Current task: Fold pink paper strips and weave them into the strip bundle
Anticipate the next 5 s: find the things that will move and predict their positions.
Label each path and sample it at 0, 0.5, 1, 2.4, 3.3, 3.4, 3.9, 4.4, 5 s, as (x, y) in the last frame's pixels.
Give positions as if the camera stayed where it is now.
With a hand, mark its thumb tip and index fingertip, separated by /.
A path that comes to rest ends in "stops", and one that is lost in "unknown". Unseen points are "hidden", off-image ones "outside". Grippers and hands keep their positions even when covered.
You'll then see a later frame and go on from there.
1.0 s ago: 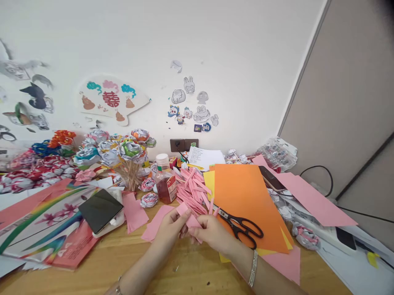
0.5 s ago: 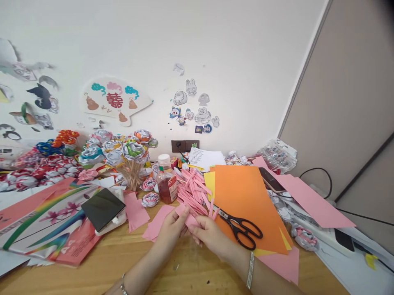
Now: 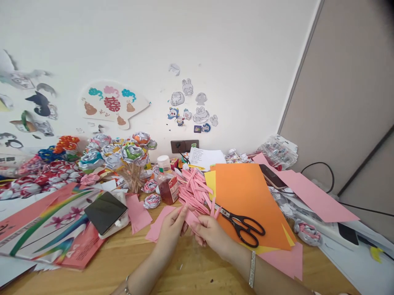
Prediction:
small pink paper piece: (191, 219) (191, 219) (192, 219) (192, 216) (191, 213) (190, 210) (191, 204) (190, 208) (197, 210)
left hand: (189, 207)/(187, 223) (191, 207)/(187, 222) (191, 208)/(185, 222) (189, 206)/(185, 223) (184, 203)/(183, 216) (183, 202)/(184, 213) (194, 209)/(194, 219) (198, 214)/(201, 224) (203, 219)/(205, 229)
right hand: (192, 221)/(196, 235) (191, 222)/(188, 236) (191, 222)/(190, 234) (190, 225)/(195, 232) (194, 219)/(199, 229) (196, 218)/(199, 227) (200, 216)/(204, 223) (203, 218)/(205, 220) (205, 232)/(210, 236)

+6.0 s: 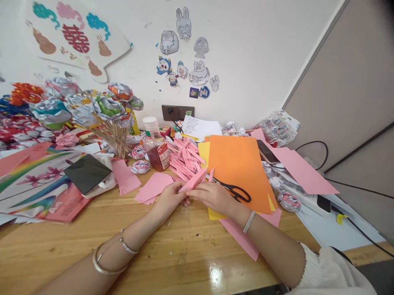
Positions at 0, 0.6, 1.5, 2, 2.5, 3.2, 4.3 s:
small pink paper piece: (193, 181) (195, 181) (195, 180) (194, 182) (199, 192) (198, 204) (203, 206)
left hand: (193, 191)/(192, 192) (195, 192)/(194, 187) (199, 195)/(198, 193) (199, 196)/(198, 194) (192, 195)/(195, 196) (192, 187)/(195, 194) (196, 193)/(193, 200)
right hand: (196, 197)/(187, 193) (196, 194)/(196, 195) (199, 192)/(198, 192) (199, 192)/(196, 191) (204, 181)/(202, 170) (200, 188)/(194, 183) (200, 189)/(197, 189)

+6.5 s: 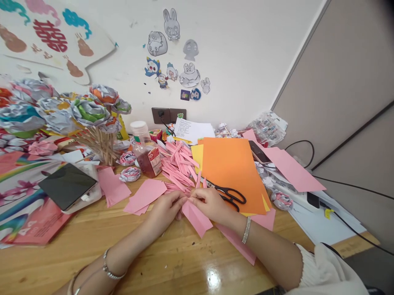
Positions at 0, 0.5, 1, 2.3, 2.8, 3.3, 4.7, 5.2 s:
small pink paper piece: (196, 217) (196, 213) (182, 181) (185, 211) (190, 214) (193, 215) (197, 212) (195, 211)
left hand: (187, 198)/(187, 208) (190, 198)/(187, 205) (174, 182)/(171, 188) (189, 197)/(182, 211) (186, 191)/(197, 204) (190, 195)/(194, 206) (190, 193)/(200, 196) (191, 193)/(196, 199)
right hand: (191, 198)/(192, 205) (191, 197)/(192, 204) (195, 187)/(190, 184) (189, 194)/(185, 194) (187, 197)/(187, 196) (189, 197)/(188, 198) (189, 195)/(189, 194) (192, 190)/(186, 193)

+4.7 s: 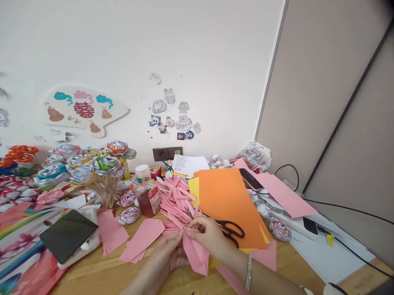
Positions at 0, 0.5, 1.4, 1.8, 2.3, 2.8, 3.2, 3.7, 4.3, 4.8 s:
small pink paper piece: (196, 252) (193, 250) (194, 250) (194, 255) (192, 258) (193, 263) (191, 268) (193, 257) (187, 231) (184, 229)
left hand: (188, 229)/(198, 232) (188, 230)/(194, 236) (189, 232)/(192, 240) (189, 237)/(193, 237) (188, 236)/(190, 243) (188, 237)/(190, 245) (186, 237)/(187, 246) (188, 237)/(187, 244) (181, 226)/(180, 233) (178, 225)/(181, 218)
right hand: (187, 233)/(187, 231) (190, 227)/(184, 230) (190, 231)/(188, 230) (189, 238)/(188, 237) (188, 238)/(188, 237) (189, 241)/(191, 243) (187, 243)/(194, 249) (189, 241)/(200, 244) (193, 222)/(192, 221) (194, 227)/(188, 221)

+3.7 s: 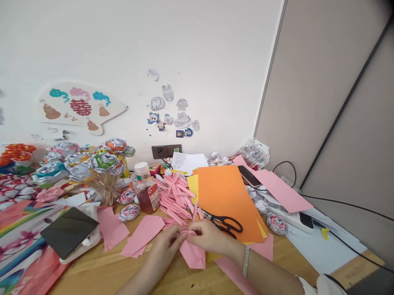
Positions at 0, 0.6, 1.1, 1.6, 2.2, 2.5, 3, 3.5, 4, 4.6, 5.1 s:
small pink paper piece: (192, 252) (186, 226) (184, 225) (184, 226) (186, 230) (186, 233) (188, 235) (188, 235) (188, 241) (185, 242) (185, 243)
left hand: (188, 233)/(186, 239) (181, 222)/(180, 229) (177, 221)/(180, 214) (176, 222)/(179, 219) (181, 223)/(181, 226) (183, 227)/(185, 229) (185, 229)/(186, 232) (186, 227)/(183, 237) (184, 232)/(182, 243) (186, 232)/(177, 243) (185, 231)/(182, 243)
right hand: (188, 237)/(199, 239) (193, 218)/(191, 217) (193, 222)/(187, 217) (193, 220)/(188, 219) (194, 221)/(188, 217) (191, 226)/(188, 227) (191, 227)/(188, 229) (191, 226)/(189, 229) (189, 233)/(187, 236) (193, 229)/(187, 231) (193, 232)/(188, 229)

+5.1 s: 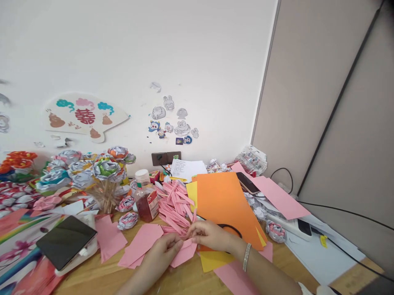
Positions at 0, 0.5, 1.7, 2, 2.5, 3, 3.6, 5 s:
small pink paper piece: (184, 252) (184, 254) (181, 263) (180, 233) (181, 230) (183, 231) (183, 233) (186, 242)
left hand: (185, 240)/(181, 252) (189, 242)/(189, 251) (187, 250)/(184, 255) (183, 233)/(172, 235) (177, 228)/(176, 234) (179, 228)/(177, 227) (177, 227)/(178, 232) (184, 234)/(179, 247)
right hand: (192, 240)/(187, 237) (192, 239)/(186, 241) (189, 244)/(183, 235) (188, 240)/(186, 231) (191, 232)/(187, 224) (194, 228)/(190, 223) (194, 228)/(189, 229) (189, 237)/(188, 242)

